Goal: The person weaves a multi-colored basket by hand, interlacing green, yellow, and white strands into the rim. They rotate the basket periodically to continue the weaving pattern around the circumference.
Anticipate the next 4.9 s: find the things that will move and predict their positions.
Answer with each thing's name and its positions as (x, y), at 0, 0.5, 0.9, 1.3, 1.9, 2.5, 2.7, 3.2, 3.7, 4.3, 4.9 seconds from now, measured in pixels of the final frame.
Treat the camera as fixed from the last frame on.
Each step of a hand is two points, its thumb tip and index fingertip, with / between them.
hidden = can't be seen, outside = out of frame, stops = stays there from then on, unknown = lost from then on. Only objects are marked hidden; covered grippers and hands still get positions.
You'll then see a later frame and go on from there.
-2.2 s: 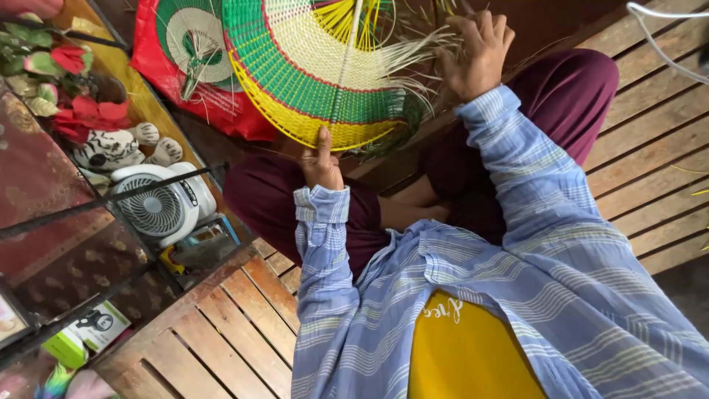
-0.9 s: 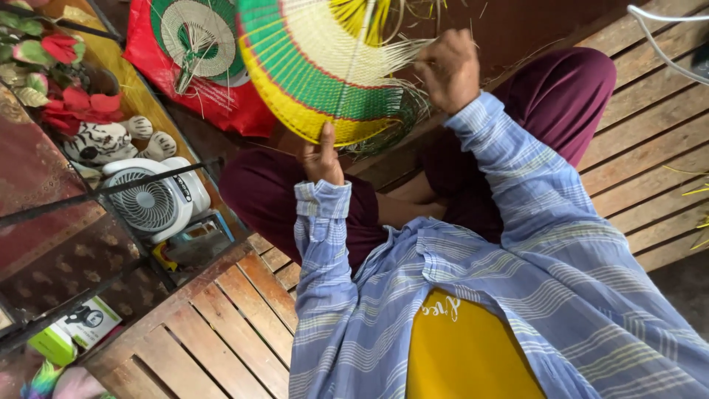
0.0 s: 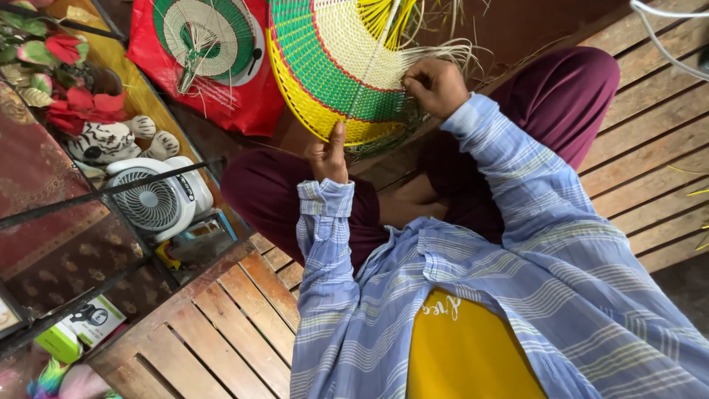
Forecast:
yellow, green and cream woven basket piece: (341, 64) (316, 60) (327, 64) (336, 64) (320, 65) (333, 67) (339, 67) (308, 65) (329, 62) (333, 62) (321, 67)
left hand: (339, 126)/(345, 141) (316, 129)/(305, 119) (327, 128)/(324, 119) (332, 127)/(335, 125) (319, 128)/(312, 119) (330, 126)/(327, 119) (334, 128)/(335, 121) (311, 129)/(298, 117) (327, 125)/(328, 121) (351, 142)/(355, 131) (323, 123)/(335, 149)
right hand: (405, 78)/(409, 81) (446, 52)/(464, 31) (403, 87)/(403, 80) (409, 84)/(412, 86) (410, 69)/(426, 68) (394, 94)/(400, 96) (399, 90)/(404, 92) (420, 68)/(432, 69) (398, 90)/(399, 88) (399, 93)/(398, 93) (393, 97)/(393, 97)

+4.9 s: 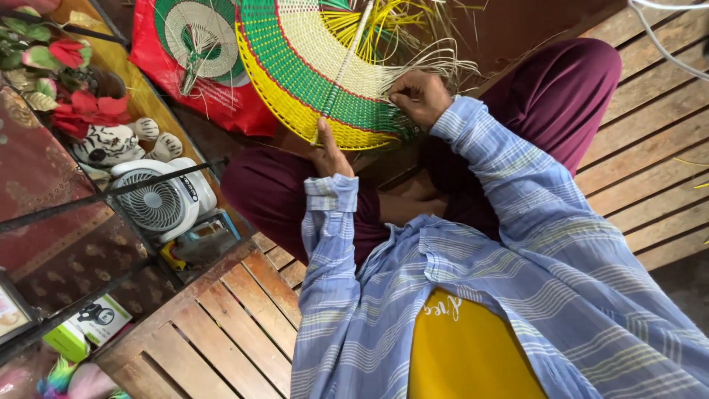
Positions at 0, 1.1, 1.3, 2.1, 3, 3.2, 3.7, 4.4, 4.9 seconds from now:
yellow, green and cream woven basket piece: (319, 67) (316, 70) (329, 68) (295, 68) (305, 75) (275, 76) (241, 61) (322, 55) (330, 54)
left hand: (321, 123)/(334, 149) (329, 138)/(327, 131) (342, 143)/(348, 125) (310, 134)/(316, 131) (312, 139)/(321, 144) (286, 140)/(286, 134) (263, 121)/(253, 114) (333, 113)/(328, 100) (338, 114)/(339, 108)
right hand: (392, 95)/(392, 95) (383, 99)/(384, 95) (396, 94)/(397, 91) (396, 82)/(403, 29) (388, 96)/(383, 66) (413, 63)/(397, 64) (443, 42)/(434, 32) (401, 74)/(400, 77) (404, 75)/(408, 80)

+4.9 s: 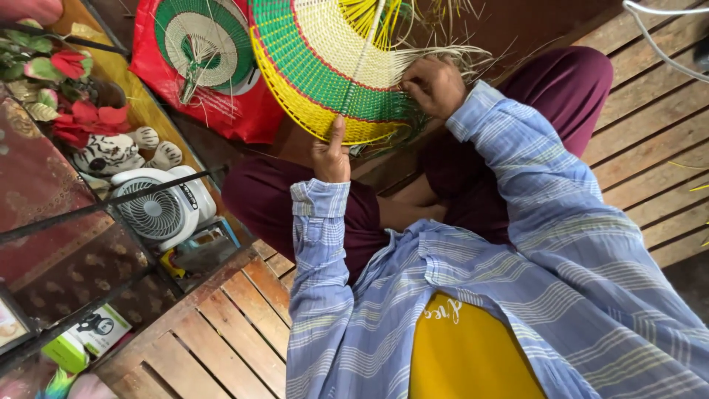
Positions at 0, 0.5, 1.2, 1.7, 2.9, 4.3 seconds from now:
yellow, green and cream woven basket piece: (331, 61) (317, 62) (329, 63) (326, 65) (319, 69) (303, 72)
left hand: (340, 120)/(341, 114) (330, 120)/(335, 118) (340, 121)/(339, 114) (338, 120)/(339, 114) (332, 123)/(324, 113) (316, 123)/(304, 113)
right hand: (405, 81)/(408, 85) (417, 70)/(419, 76) (400, 87)/(408, 84) (403, 85)/(411, 89) (398, 87)/(400, 86) (415, 78)/(411, 73)

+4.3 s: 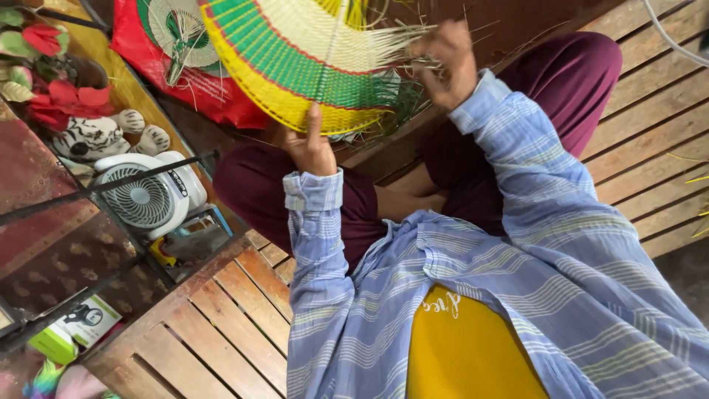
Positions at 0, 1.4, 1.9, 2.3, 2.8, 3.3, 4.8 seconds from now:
yellow, green and cream woven basket piece: (299, 53) (306, 56) (317, 56) (313, 56) (290, 56) (317, 56) (321, 58)
left hand: (313, 108)/(300, 97) (313, 106)/(300, 97) (325, 107)/(310, 94) (320, 106)/(309, 95) (303, 107)/(283, 96) (323, 107)/(306, 93) (326, 107)/(323, 99)
right hand: (417, 61)/(414, 55) (413, 79)/(398, 61) (389, 87)/(392, 82) (395, 81)/(398, 81) (430, 54)/(434, 47) (389, 87)/(395, 85) (388, 95)/(387, 91)

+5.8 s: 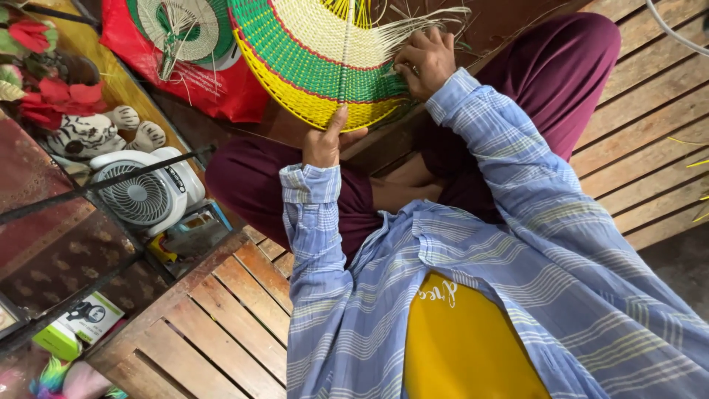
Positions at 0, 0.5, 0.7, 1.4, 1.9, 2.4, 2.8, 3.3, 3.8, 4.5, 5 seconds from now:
yellow, green and cream woven basket piece: (318, 50) (277, 55) (295, 52) (313, 48) (302, 50) (310, 50) stops
left hand: (346, 108)/(341, 138) (311, 120)/(297, 107) (324, 110)/(328, 106) (331, 110)/(326, 99) (321, 108)/(316, 97) (328, 110)/(325, 99) (332, 111)/(334, 102) (331, 110)/(329, 100) (332, 111)/(330, 99) (331, 111)/(326, 100) (331, 111)/(332, 104)
right hand: (396, 65)/(399, 63) (454, 26)/(454, 17) (433, 53)/(414, 30) (418, 49)/(422, 55) (404, 52)/(408, 59) (392, 75)/(394, 67) (392, 83)/(393, 76) (395, 72)/(395, 71) stops

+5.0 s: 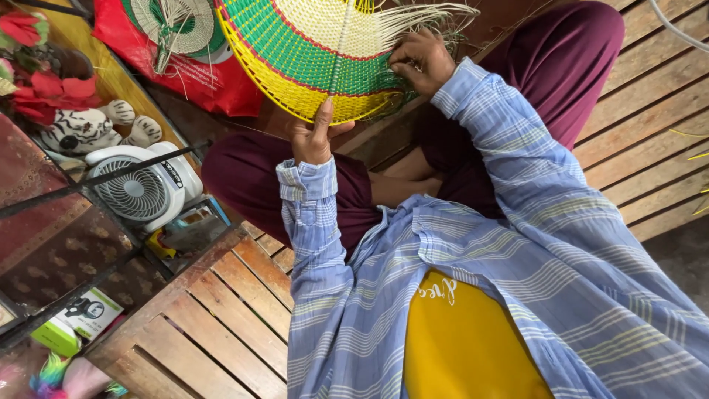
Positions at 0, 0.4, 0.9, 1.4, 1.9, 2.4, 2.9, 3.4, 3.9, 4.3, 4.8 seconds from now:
yellow, green and cream woven basket piece: (309, 44) (314, 46) (295, 39) (293, 41) (302, 39) (306, 41) (290, 39) (307, 41) (313, 35) stops
left hand: (329, 104)/(329, 98) (330, 105)/(333, 98) (311, 104)/(300, 91) (308, 101)/(305, 92) (315, 102)/(315, 94) (320, 102)/(314, 90) (308, 103)/(300, 92) (319, 102)/(316, 90) (324, 103)/(327, 101) (326, 103)/(330, 127) (326, 102)/(327, 132)
right hand: (391, 67)/(395, 67) (397, 64)/(400, 66) (439, 30)/(440, 24) (399, 46)/(399, 42) (387, 66)/(388, 59) (391, 63)/(394, 62) (416, 40)/(420, 22) (389, 67)/(390, 65) (389, 76)/(388, 72) (391, 76)/(387, 71) (390, 72)/(395, 72)

